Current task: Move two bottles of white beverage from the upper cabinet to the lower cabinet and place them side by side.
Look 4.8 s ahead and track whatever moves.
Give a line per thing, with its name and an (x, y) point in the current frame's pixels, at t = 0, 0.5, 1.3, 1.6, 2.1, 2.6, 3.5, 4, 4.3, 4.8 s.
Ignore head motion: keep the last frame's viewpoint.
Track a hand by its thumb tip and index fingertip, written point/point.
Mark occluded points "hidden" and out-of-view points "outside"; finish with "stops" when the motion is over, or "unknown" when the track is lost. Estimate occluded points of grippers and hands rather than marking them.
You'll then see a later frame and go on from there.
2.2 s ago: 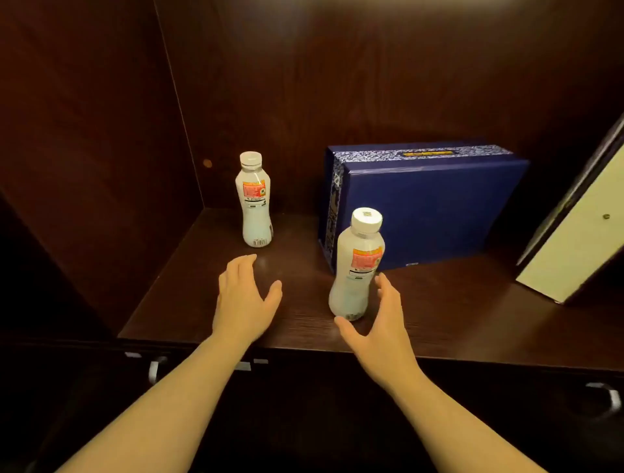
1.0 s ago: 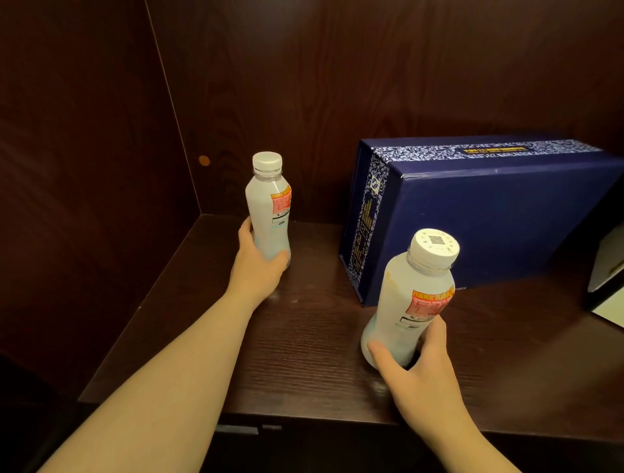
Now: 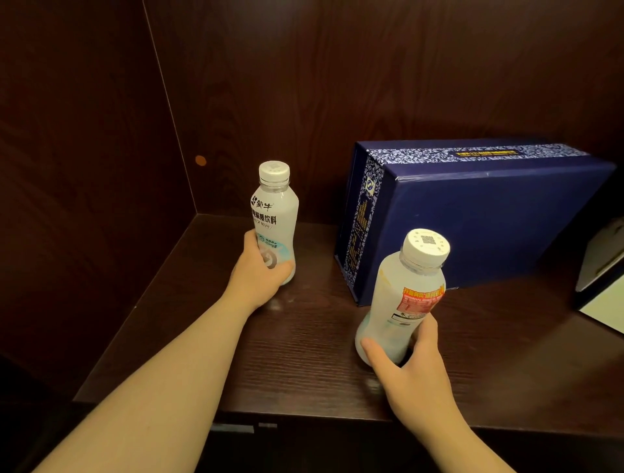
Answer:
white beverage bottle: (275, 223) (268, 226) outside hidden hidden outside outside outside outside outside
white beverage bottle: (404, 298) (412, 298) outside hidden hidden outside outside outside outside outside
left hand: (292, 263)/(269, 233) (295, 263)/(271, 237) outside unknown
right hand: (364, 345)/(401, 302) (367, 343)/(400, 308) outside unknown

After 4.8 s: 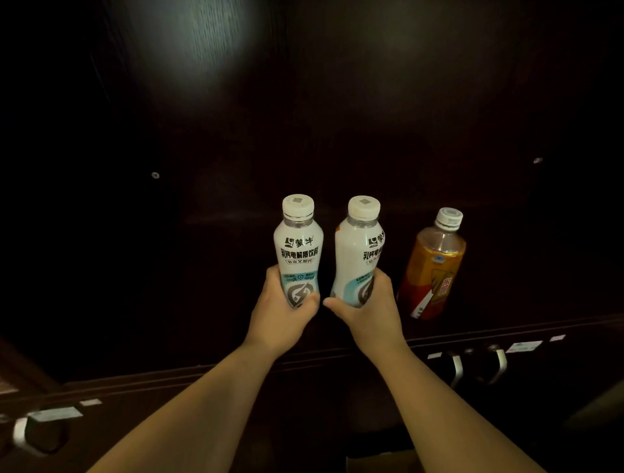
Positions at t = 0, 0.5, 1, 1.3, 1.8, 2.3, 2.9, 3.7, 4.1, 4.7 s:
white beverage bottle: (298, 255) (307, 255) (328, 262) (333, 262) (338, 260) (343, 259) (348, 259) stops
white beverage bottle: (358, 255) (362, 260) (374, 263) (379, 263) (382, 262) (388, 261) (391, 260) stops
left hand: (317, 297)/(294, 272) (325, 300)/(300, 273) (343, 310)/(318, 274) (346, 310)/(321, 273) (351, 308)/(325, 273) (357, 308)/(330, 274) (361, 308)/(334, 270) (345, 302)/(330, 269) (347, 305)/(333, 272) (352, 309)/(331, 272)
right hand: (322, 302)/(357, 264) (330, 309)/(364, 277) (350, 319)/(381, 287) (356, 319)/(385, 287) (365, 321)/(399, 293) (376, 322)/(397, 297) (378, 318)/(400, 296) (432, 315)/(442, 266) (430, 317)/(444, 270) (424, 311)/(447, 268)

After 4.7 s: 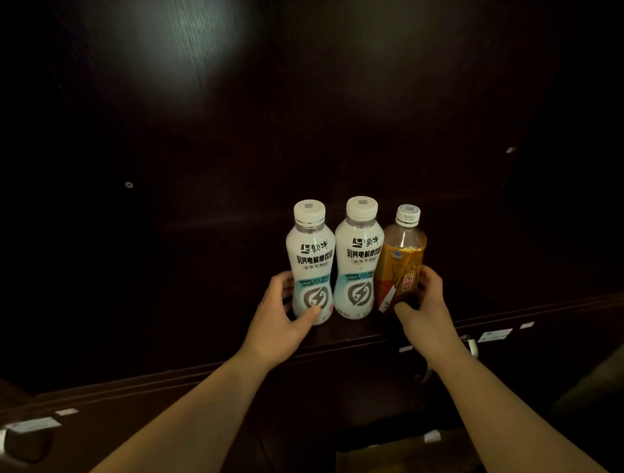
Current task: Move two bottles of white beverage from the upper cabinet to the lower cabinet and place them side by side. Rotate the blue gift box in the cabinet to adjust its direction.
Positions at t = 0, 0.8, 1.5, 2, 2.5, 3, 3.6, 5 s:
left hand: (319, 308)/(298, 272) (323, 312)/(301, 274) (243, 330)/(231, 297) outside outside outside outside outside
right hand: (392, 306)/(413, 263) (377, 305)/(404, 257) (357, 335)/(382, 309) outside outside outside outside outside

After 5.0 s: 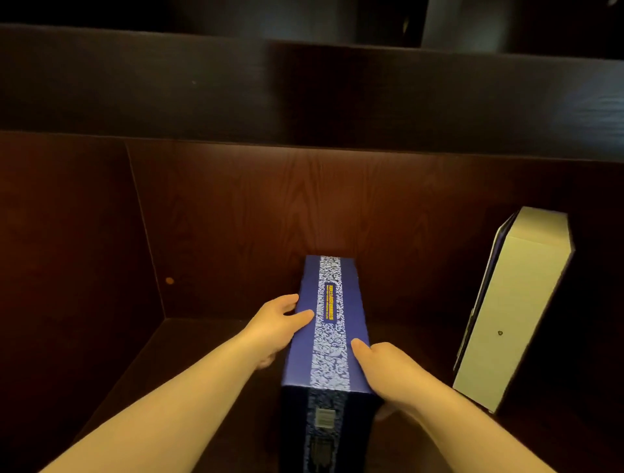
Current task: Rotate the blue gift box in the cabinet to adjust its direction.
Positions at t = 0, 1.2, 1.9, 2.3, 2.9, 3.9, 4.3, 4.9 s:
blue gift box: (329, 361) (302, 342) (319, 343) (318, 355) (315, 369) (291, 384) (287, 386) (282, 389)
left hand: (311, 314)/(295, 297) (240, 330)/(220, 313) (216, 314)/(224, 308) (208, 328)/(223, 325) (195, 351)/(226, 350) (149, 374)/(180, 364) (148, 371)/(177, 367) (175, 364)/(146, 345)
right hand: (359, 346)/(364, 365) (386, 285)/(387, 296) (417, 314)/(409, 314) (420, 325)/(407, 327) (430, 343)/(415, 340) (412, 363)/(402, 352) (408, 364)/(397, 365) (405, 363)/(401, 350)

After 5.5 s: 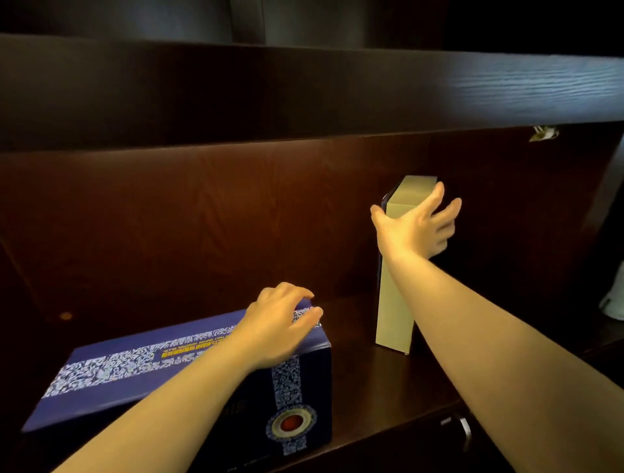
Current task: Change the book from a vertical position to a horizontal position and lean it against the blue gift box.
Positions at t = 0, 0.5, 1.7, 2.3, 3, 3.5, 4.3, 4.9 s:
blue gift box: (195, 395) (195, 395) (195, 395) (195, 395) (195, 395) (195, 395) (195, 395) (236, 405)
white and blue floral book-shaped box: (405, 268) (401, 261) (445, 283) (425, 294) (428, 309) (421, 308) (400, 306) (399, 302)
left hand: (318, 307)/(314, 292) (321, 320)/(312, 305) (360, 215)/(348, 228) (330, 215)/(324, 223) (353, 241)/(335, 259) (381, 277)/(334, 243) (319, 376)/(297, 284) (305, 375)/(304, 289)
right hand: (376, 208)/(440, 190) (383, 222)/(432, 200) (452, 253)/(497, 216) (483, 258)/(488, 203) (474, 256)/(466, 216) (461, 298)/(450, 274) (459, 345)/(445, 302) (470, 350)/(437, 307)

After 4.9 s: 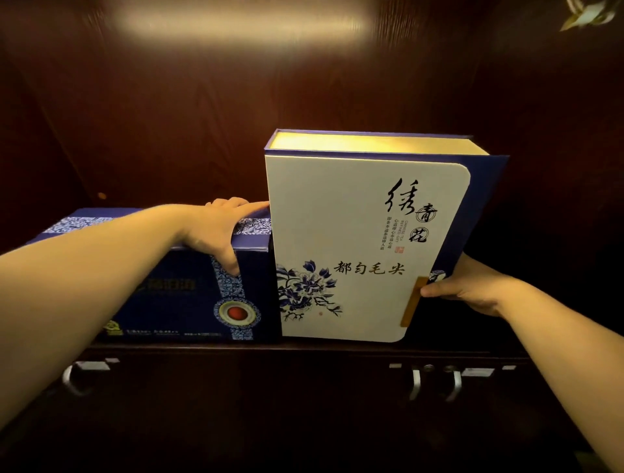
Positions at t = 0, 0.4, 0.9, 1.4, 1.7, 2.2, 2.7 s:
blue gift box: (175, 281) (182, 285) (180, 284) (178, 280) (180, 279) (188, 275) (185, 276)
white and blue floral book-shaped box: (371, 239) (378, 235) (381, 233) (385, 233) (388, 231) (389, 234) (389, 236)
left hand: (238, 273)/(268, 202) (246, 275)/(274, 206) (248, 273)/(274, 204) (180, 217)/(158, 188) (133, 223)/(107, 223) (96, 233)/(68, 238) (99, 240)/(42, 223)
right hand: (420, 298)/(411, 253) (422, 292)/(413, 251) (421, 289)/(411, 254) (409, 297)/(415, 266) (405, 287)/(413, 263) (403, 288)/(424, 262) (396, 289)/(438, 273)

